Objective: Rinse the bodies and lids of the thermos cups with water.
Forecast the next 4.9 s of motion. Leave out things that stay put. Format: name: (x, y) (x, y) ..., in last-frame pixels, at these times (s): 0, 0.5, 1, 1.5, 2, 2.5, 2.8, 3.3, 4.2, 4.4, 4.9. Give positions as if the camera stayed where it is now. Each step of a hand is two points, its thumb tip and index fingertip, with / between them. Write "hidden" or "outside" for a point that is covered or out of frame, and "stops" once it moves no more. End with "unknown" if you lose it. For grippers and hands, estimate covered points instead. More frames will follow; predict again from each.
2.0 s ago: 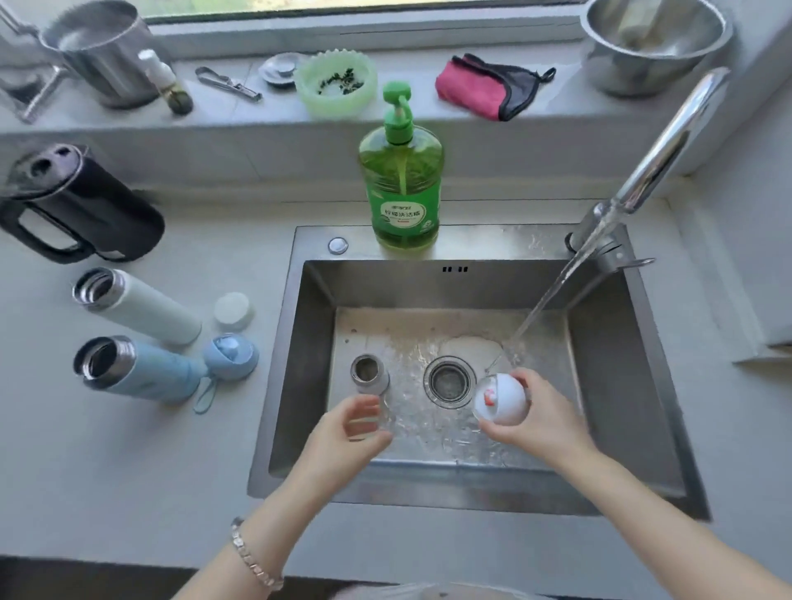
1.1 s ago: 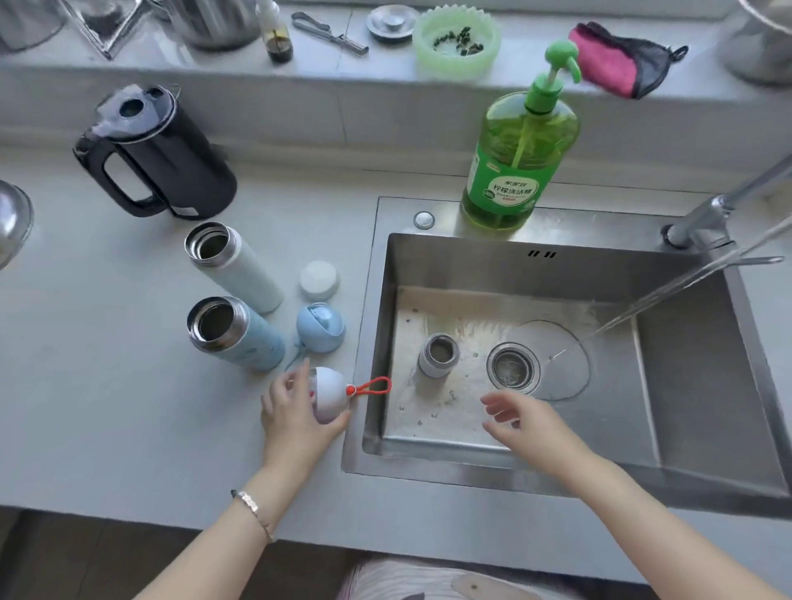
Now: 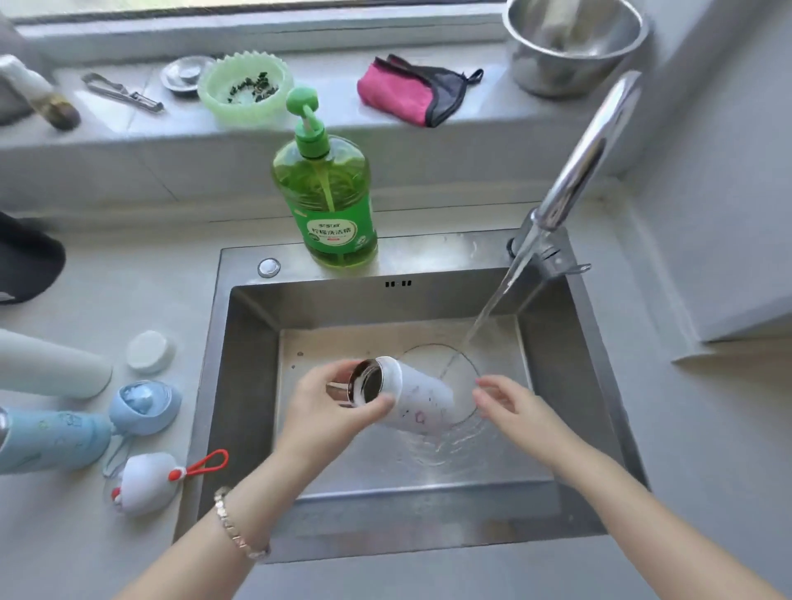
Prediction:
short white patterned thermos body: (405, 396) (527, 318) (472, 305) (456, 305) (506, 301) (504, 316) (501, 324) (523, 342) (510, 335) (493, 328) (510, 308)
left hand: (389, 396)/(380, 367) (504, 311)/(506, 295) (438, 290)/(445, 297) (422, 311)/(428, 312) (491, 270)/(485, 275) (525, 289)/(532, 281) (405, 335)/(413, 324) (376, 373)/(386, 364) (375, 388)/(387, 385) (367, 385)/(379, 381) (375, 379)/(385, 373)
right hand: (470, 393)/(467, 381) (587, 301)/(571, 300) (513, 297)/(516, 274) (514, 250)/(502, 273) (558, 269)/(540, 279) (492, 346)/(513, 280) (484, 349)/(514, 289) (520, 371)/(521, 310) (494, 370)/(510, 310) (472, 359)/(501, 303) (488, 339)/(518, 281)

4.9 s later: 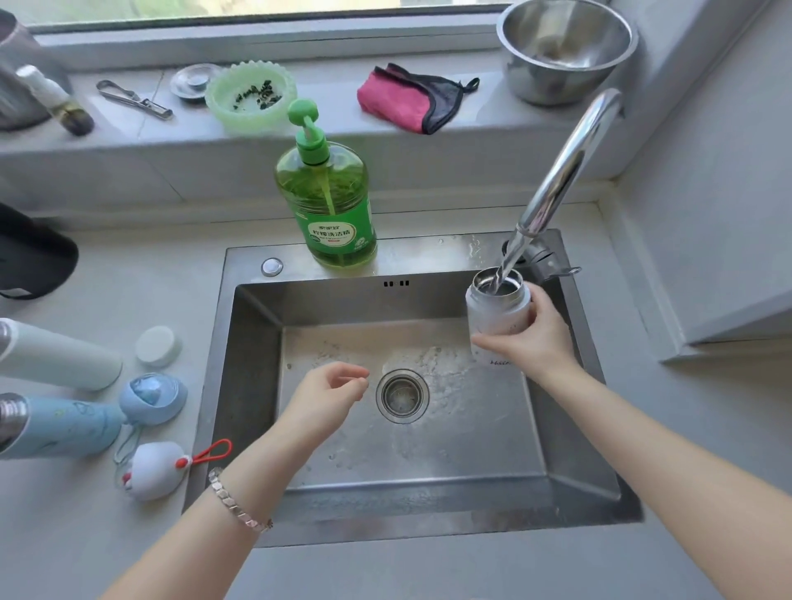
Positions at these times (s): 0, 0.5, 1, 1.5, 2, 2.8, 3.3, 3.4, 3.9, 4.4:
short white patterned thermos body: (497, 314) (497, 325) (546, 382) (490, 343) (491, 340) (547, 262) (500, 396) (491, 408) (428, 435) (341, 432)
left hand: (363, 380)/(373, 374) (363, 381)/(373, 376) (370, 394)/(381, 392) (367, 393)/(376, 390) (371, 392)/(382, 387) (384, 366)/(395, 361) (335, 424)/(345, 421) (321, 439)/(329, 435) (248, 470)/(254, 468) (292, 410)/(300, 403)
right hand: (470, 344)/(499, 290) (473, 355)/(494, 299) (551, 414)/(547, 367) (467, 370)/(490, 312) (469, 366)/(497, 313) (518, 272)/(545, 250) (485, 431)/(495, 380) (477, 445)/(486, 407) (387, 450)/(421, 437) (311, 454)/(332, 394)

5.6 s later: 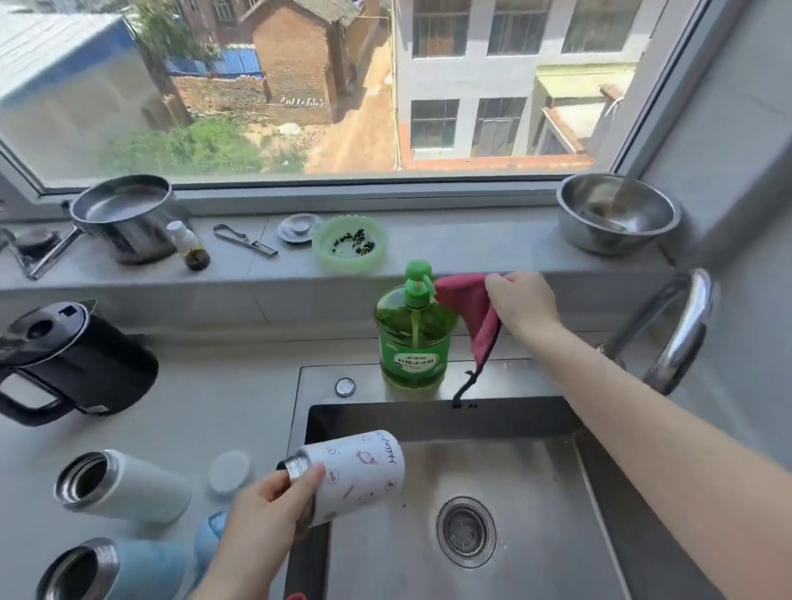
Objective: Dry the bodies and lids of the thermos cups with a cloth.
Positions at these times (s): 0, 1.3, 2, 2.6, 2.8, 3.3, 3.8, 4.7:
short white patterned thermos body: (346, 475) outside outside (330, 572) outside outside outside outside
pink and dark gray cloth: (475, 312) outside (373, 580) (380, 571) (378, 595) outside outside outside
left hand: (323, 470)/(331, 481) outside outside (287, 536)/(345, 559) (307, 596)/outside outside outside outside
right hand: (495, 283)/(496, 305) outside outside/(389, 530) (347, 564)/(352, 526) (368, 582)/(351, 542) outside/(315, 586) outside outside

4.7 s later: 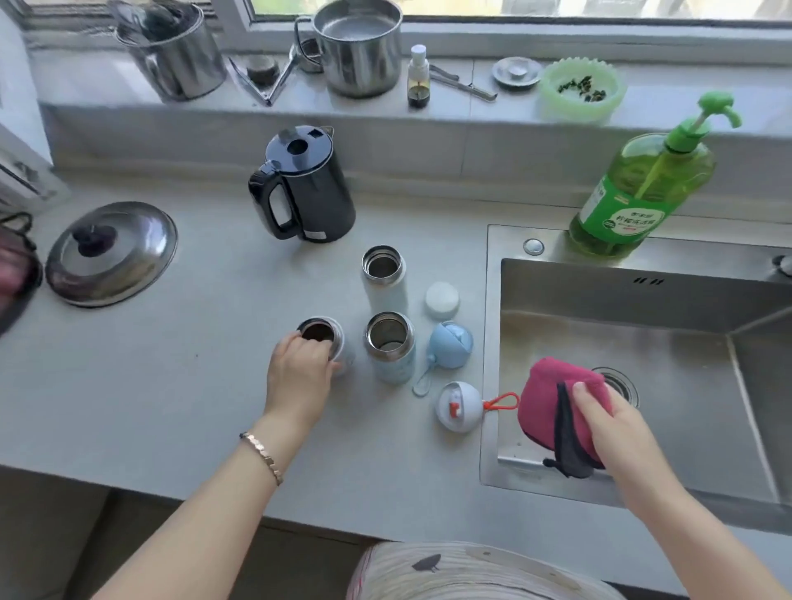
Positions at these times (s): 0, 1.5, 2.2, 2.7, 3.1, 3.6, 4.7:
short white patterned thermos body: (325, 345) (342, 341) stops
light blue thermos body: (391, 346) (651, 292) (618, 295) (583, 372) (577, 376) (577, 391) (581, 390)
pink and dark gray cloth: (562, 413) (699, 460) outside (632, 362) (651, 372) (618, 393) (663, 404)
left hand: (324, 391)/(319, 378) (582, 302)/(609, 314) (556, 305)/(584, 310) (556, 341)/(581, 358) (546, 347)/(573, 365) (551, 351)/(565, 369) (557, 354)/(565, 366)
right hand: (570, 381)/(556, 375) (719, 430)/(700, 419) outside (622, 345)/(595, 321) (615, 371)/(603, 337) (582, 436)/(601, 349) (643, 402)/(629, 359)

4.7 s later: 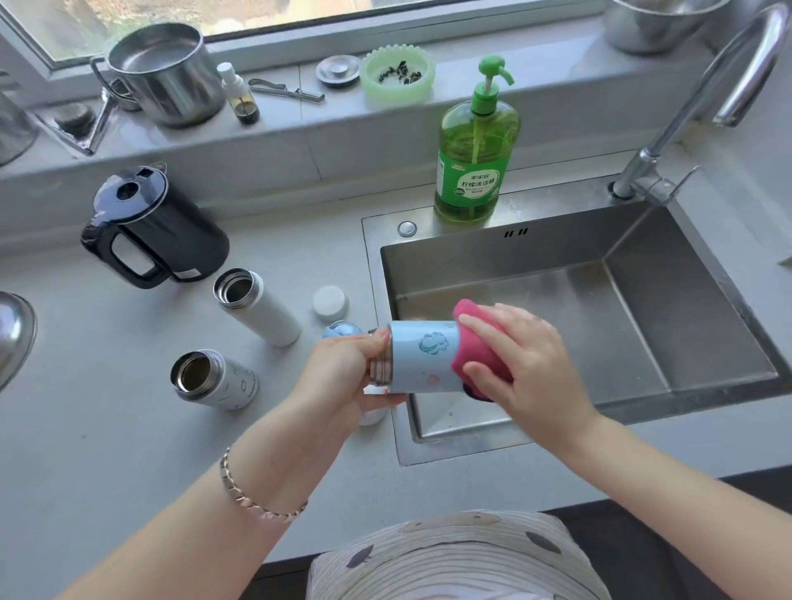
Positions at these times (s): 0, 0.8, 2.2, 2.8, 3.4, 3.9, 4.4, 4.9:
light blue thermos body: (433, 356) (443, 343) (430, 366) (442, 341) (425, 343) (182, 449) (171, 454) (194, 443)
pink and dark gray cloth: (484, 349) (482, 340) (442, 358) (498, 328) (481, 371) (459, 384) (456, 392) (494, 392)
left hand: (394, 332)/(403, 341) (402, 338)/(425, 340) (393, 337)/(410, 352) (384, 342)/(401, 343) (380, 354)/(401, 349) (213, 463)/(198, 479) (189, 421)/(178, 409) (241, 307)/(234, 311)
right hand: (460, 353)/(457, 316) (468, 384)/(440, 303) (393, 393)/(407, 324) (507, 276)/(473, 286) (496, 325)/(479, 325) (437, 363)/(427, 348) (442, 368)/(429, 356) (484, 365)/(473, 351)

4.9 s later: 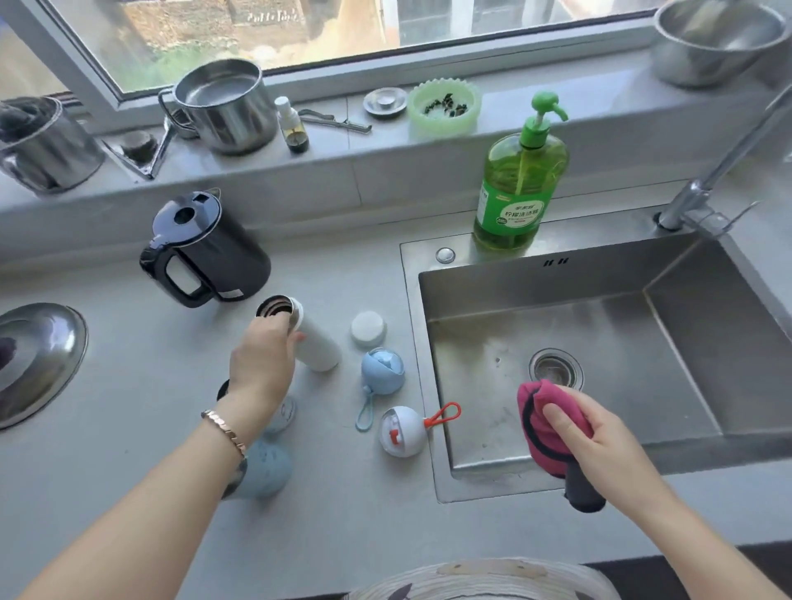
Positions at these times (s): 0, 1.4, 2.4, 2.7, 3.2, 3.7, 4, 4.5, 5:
tall plain white thermos body: (303, 335) (549, 358) (515, 391) (525, 373) (495, 386) (491, 379) (475, 381) (495, 389) (473, 383)
pink and dark gray cloth: (554, 434) (557, 356) (550, 392) (567, 377) (552, 377) (565, 381) (541, 376) (517, 383) (536, 349)
left hand: (292, 327)/(285, 331) (496, 327)/(503, 352) (481, 358)/(493, 379) (500, 381)/(504, 385) (454, 365)/(477, 382) (462, 369)/(468, 374) (434, 369)/(457, 385) (451, 364)/(480, 391) (427, 374)/(444, 379)
right hand: (542, 405)/(533, 390) (528, 367)/(522, 320) (540, 424)/(527, 351) (564, 417)/(525, 334) (515, 401)/(517, 343) (554, 425)/(531, 355) (527, 406)/(503, 343) (499, 370)/(485, 352) (535, 334)/(519, 312)

